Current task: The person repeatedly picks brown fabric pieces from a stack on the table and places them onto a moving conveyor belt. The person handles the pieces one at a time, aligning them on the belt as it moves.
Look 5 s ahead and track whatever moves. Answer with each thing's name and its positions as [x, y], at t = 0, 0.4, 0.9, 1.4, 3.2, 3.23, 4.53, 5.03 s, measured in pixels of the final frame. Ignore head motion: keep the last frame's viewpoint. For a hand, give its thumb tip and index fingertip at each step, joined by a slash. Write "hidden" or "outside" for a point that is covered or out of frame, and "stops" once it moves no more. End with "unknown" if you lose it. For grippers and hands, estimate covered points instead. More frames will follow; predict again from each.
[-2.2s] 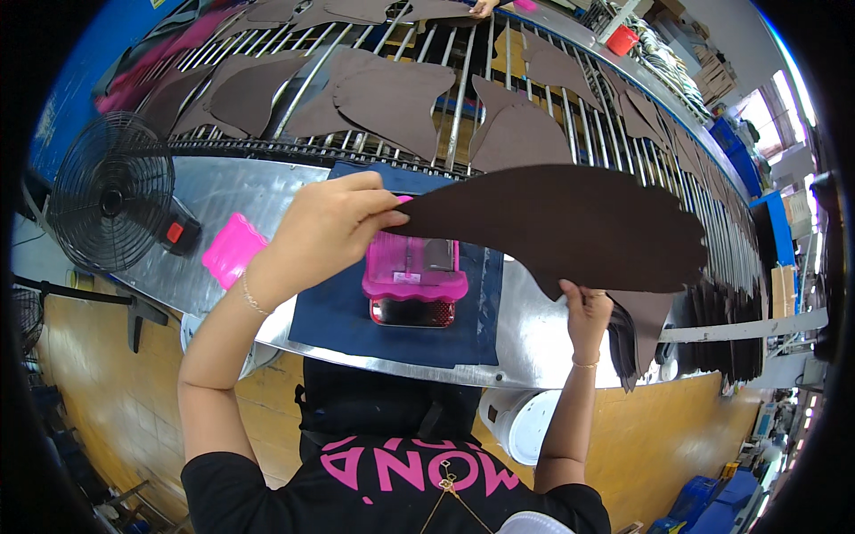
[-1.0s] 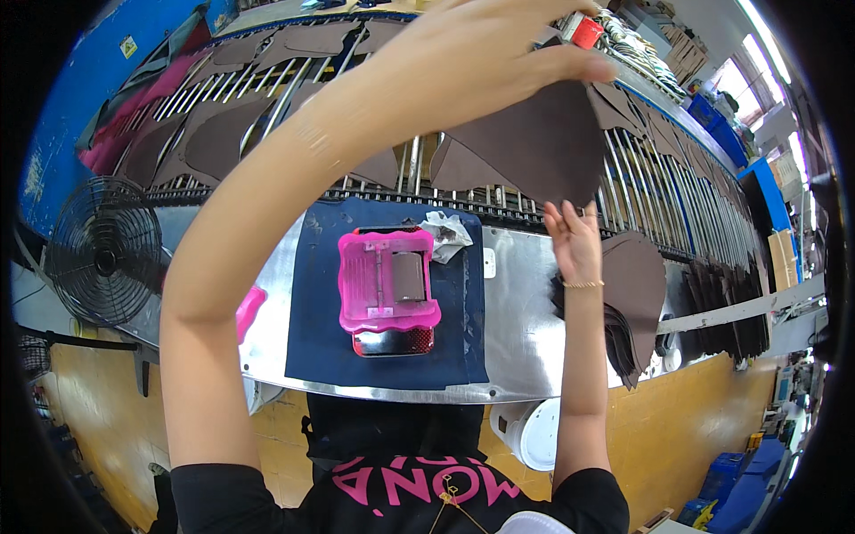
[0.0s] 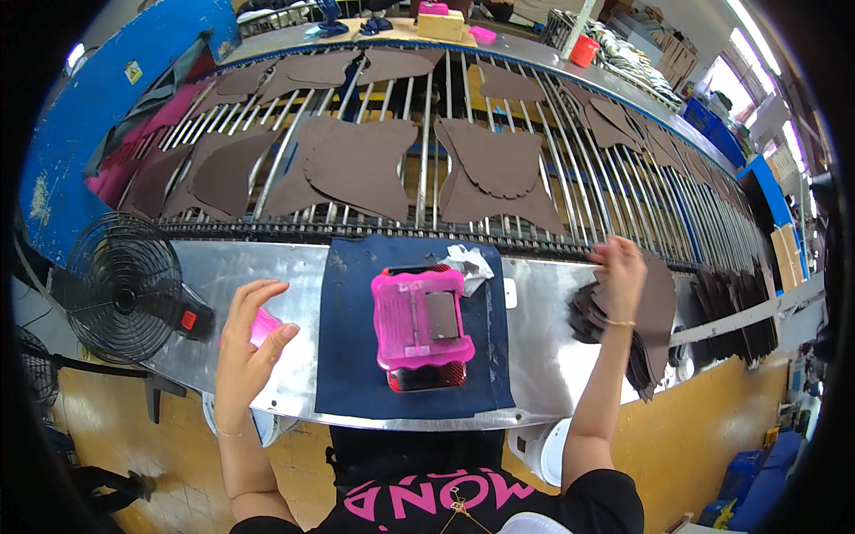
brown scalloped fabric piece: [652, 300] [643, 295] [653, 304] [571, 331] [645, 252] [643, 250] [489, 168] [480, 174]
left hand: [299, 327]/[282, 289] [340, 332]/[329, 293] [332, 346]/[322, 310] [350, 244]/[347, 216] [628, 221]/[600, 196] [622, 205]/[596, 187] [438, 167]/[415, 153] [377, 195]/[374, 174]
right hand: [613, 243]/[611, 240] [660, 341]/[673, 348] [678, 340]/[688, 334] [615, 272]/[609, 244] [712, 313]/[710, 307] [714, 310]/[712, 303] [647, 351]/[664, 351] [656, 346]/[673, 344]

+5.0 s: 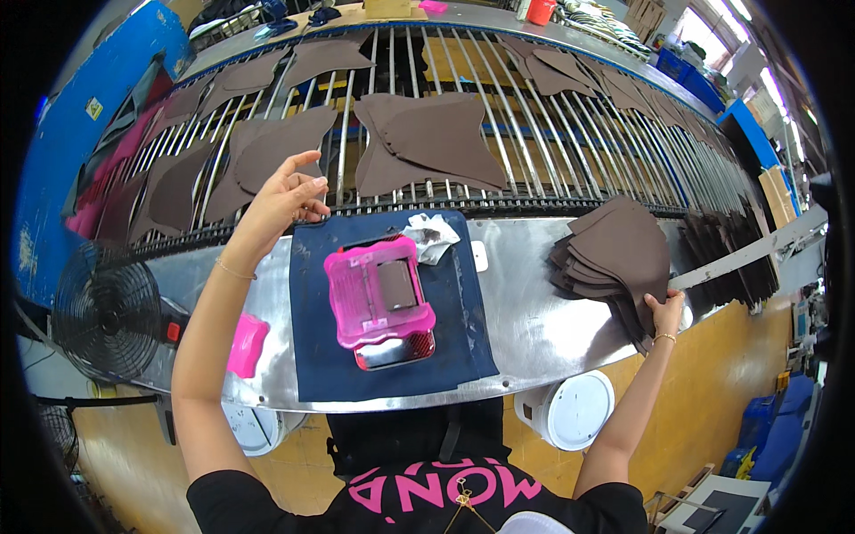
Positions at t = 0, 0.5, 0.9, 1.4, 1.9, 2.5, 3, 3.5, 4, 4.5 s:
brown scalloped fabric piece: [625, 246] [650, 182] [426, 138] [333, 163] [481, 239] [604, 219] [546, 141] [514, 145] stops
left hand: [322, 178]/[321, 159] [358, 194]/[360, 168] [228, 199]/[238, 180] [168, 283]/[173, 268] [322, 282]/[320, 274] [440, 235]/[434, 202] [243, 275]/[239, 247] [237, 291]/[235, 267] [280, 288]/[278, 262] [283, 296]/[280, 271]
right hand: [649, 297]/[667, 293] [683, 262]/[682, 249] [493, 251]/[497, 220] [413, 261]/[413, 246] [528, 285]/[528, 282] [640, 298]/[646, 285] [533, 172]/[539, 165] [610, 187]/[608, 198] [642, 293]/[662, 296] [643, 296]/[666, 291]

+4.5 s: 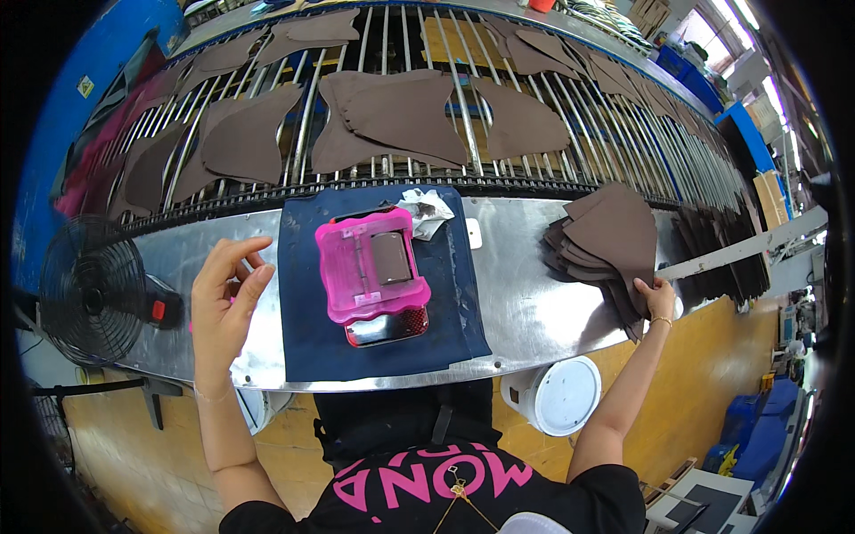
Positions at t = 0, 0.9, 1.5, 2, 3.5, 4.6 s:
brown scalloped fabric piece: [619, 232] [648, 155] [332, 119] [410, 166] [529, 119] [452, 129]
brown scalloped fabric piece: hidden hidden hidden hidden [639, 233] [621, 228]
left hand: [271, 269]/[269, 242] [298, 238]/[293, 204] [138, 248]/[138, 234] [237, 267]/[237, 269] [232, 272]/[229, 254] [246, 282]/[237, 254]
right hand: [634, 283]/[657, 280] [691, 240]/[694, 228] [399, 231]/[407, 203] [467, 239]/[462, 232] [577, 153]/[579, 146] [637, 273]/[653, 280]

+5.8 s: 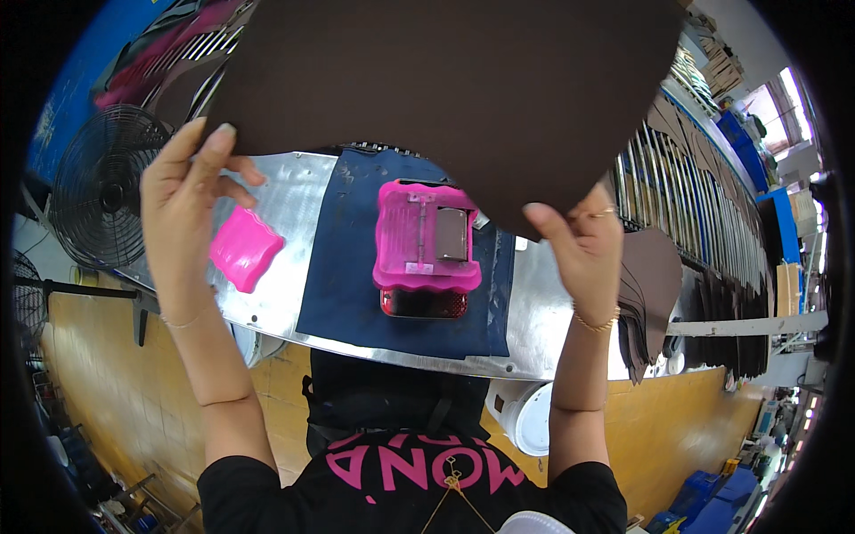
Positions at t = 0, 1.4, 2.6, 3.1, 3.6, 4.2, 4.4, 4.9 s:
brown scalloped fabric piece: [461, 80] [679, 206] [590, 110] [562, 104] [552, 110] stops
left hand: [226, 137]/[236, 121] [505, 215]/[502, 203] [588, 10]/outside [238, 195]/[201, 145] [281, 192]/[261, 149] [288, 208]/[273, 172] [296, 207]/[297, 191] [308, 212]/[307, 206]
right hand: [531, 205]/[544, 167] [661, 305]/[664, 300] [585, 159]/[584, 159] [576, 140]/[575, 151] [658, 303]/[670, 311] [661, 323]/[676, 327] [681, 318]/[687, 314] [650, 324]/[662, 331]

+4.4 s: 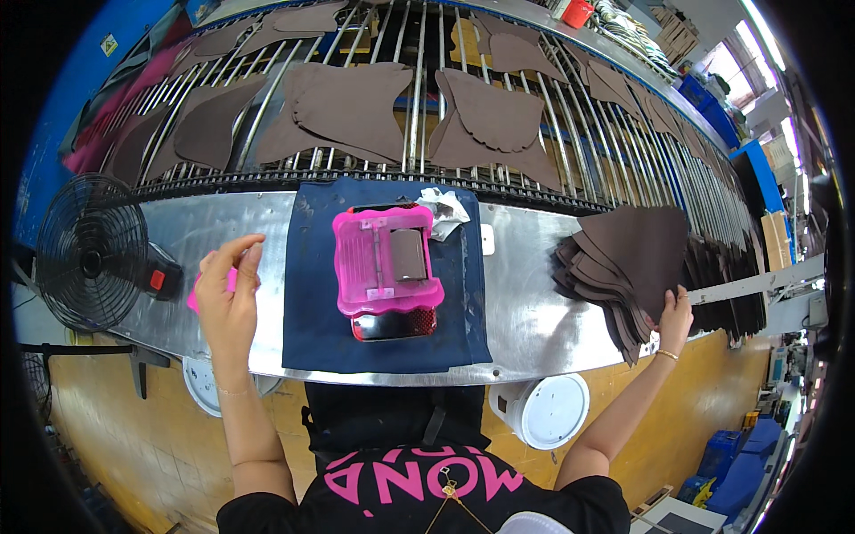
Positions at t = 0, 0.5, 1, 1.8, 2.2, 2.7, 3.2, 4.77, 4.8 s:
brown scalloped fabric piece: [643, 251] [625, 247] [634, 248] [369, 124] [345, 124] [495, 194] [626, 187] [478, 126] [479, 126]
left hand: [258, 251]/[256, 235] [269, 254]/[268, 248] [276, 253]/[277, 247] [169, 194]/[178, 180] [150, 225]/[154, 209] [310, 233]/[305, 227] [472, 245]/[455, 224] [435, 120]/[420, 109] [437, 121]/[420, 111]
right hand: [670, 292]/[676, 287] [641, 303]/[653, 307] [650, 293]/[652, 296] [449, 232]/[456, 202] [413, 239]/[417, 222] [514, 270]/[518, 266] [671, 284]/[670, 276] [627, 311]/[649, 310] [627, 312]/[649, 311]

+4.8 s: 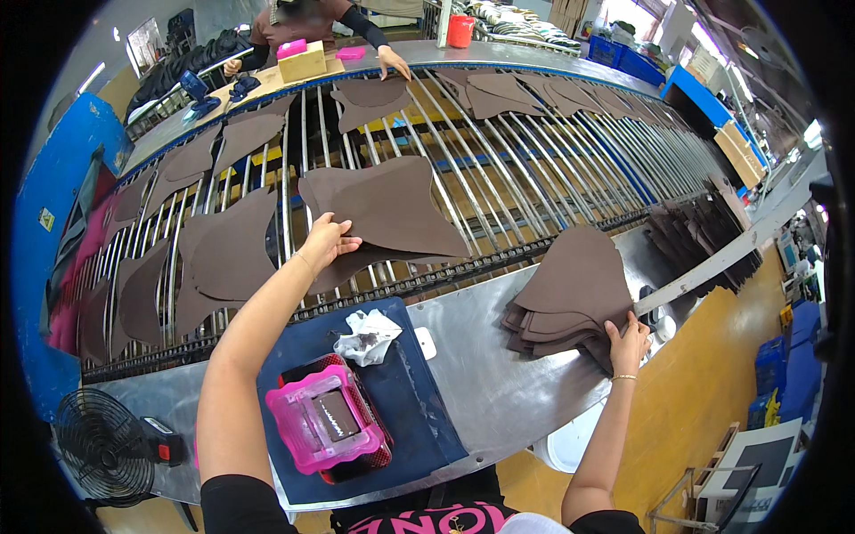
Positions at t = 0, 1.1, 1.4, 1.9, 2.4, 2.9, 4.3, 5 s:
brown scalloped fabric piece: [390, 207] hidden hidden hidden [324, 268] stops
brown scalloped fabric piece: [580, 278] [437, 223] [267, 270] [241, 288] [426, 331] [557, 314] [439, 231] [439, 231]
brown scalloped fabric piece: hidden hidden [545, 349] [545, 349] hidden hidden [584, 266] [598, 260]
left hand: [347, 221]/[331, 212] [227, 364]/[218, 325] [158, 405]/[160, 382] [146, 442]/[144, 431] [269, 408]/[267, 403] [361, 387]/[346, 359] [225, 425]/[217, 405] [240, 433]/[235, 416]
right hand: [608, 326]/[631, 313] [590, 287]/[585, 262] [392, 365]/[396, 328] [341, 380]/[337, 371] [484, 356]/[486, 355] [602, 342]/[604, 327] [612, 302]/[637, 296] [650, 283]/[656, 267]

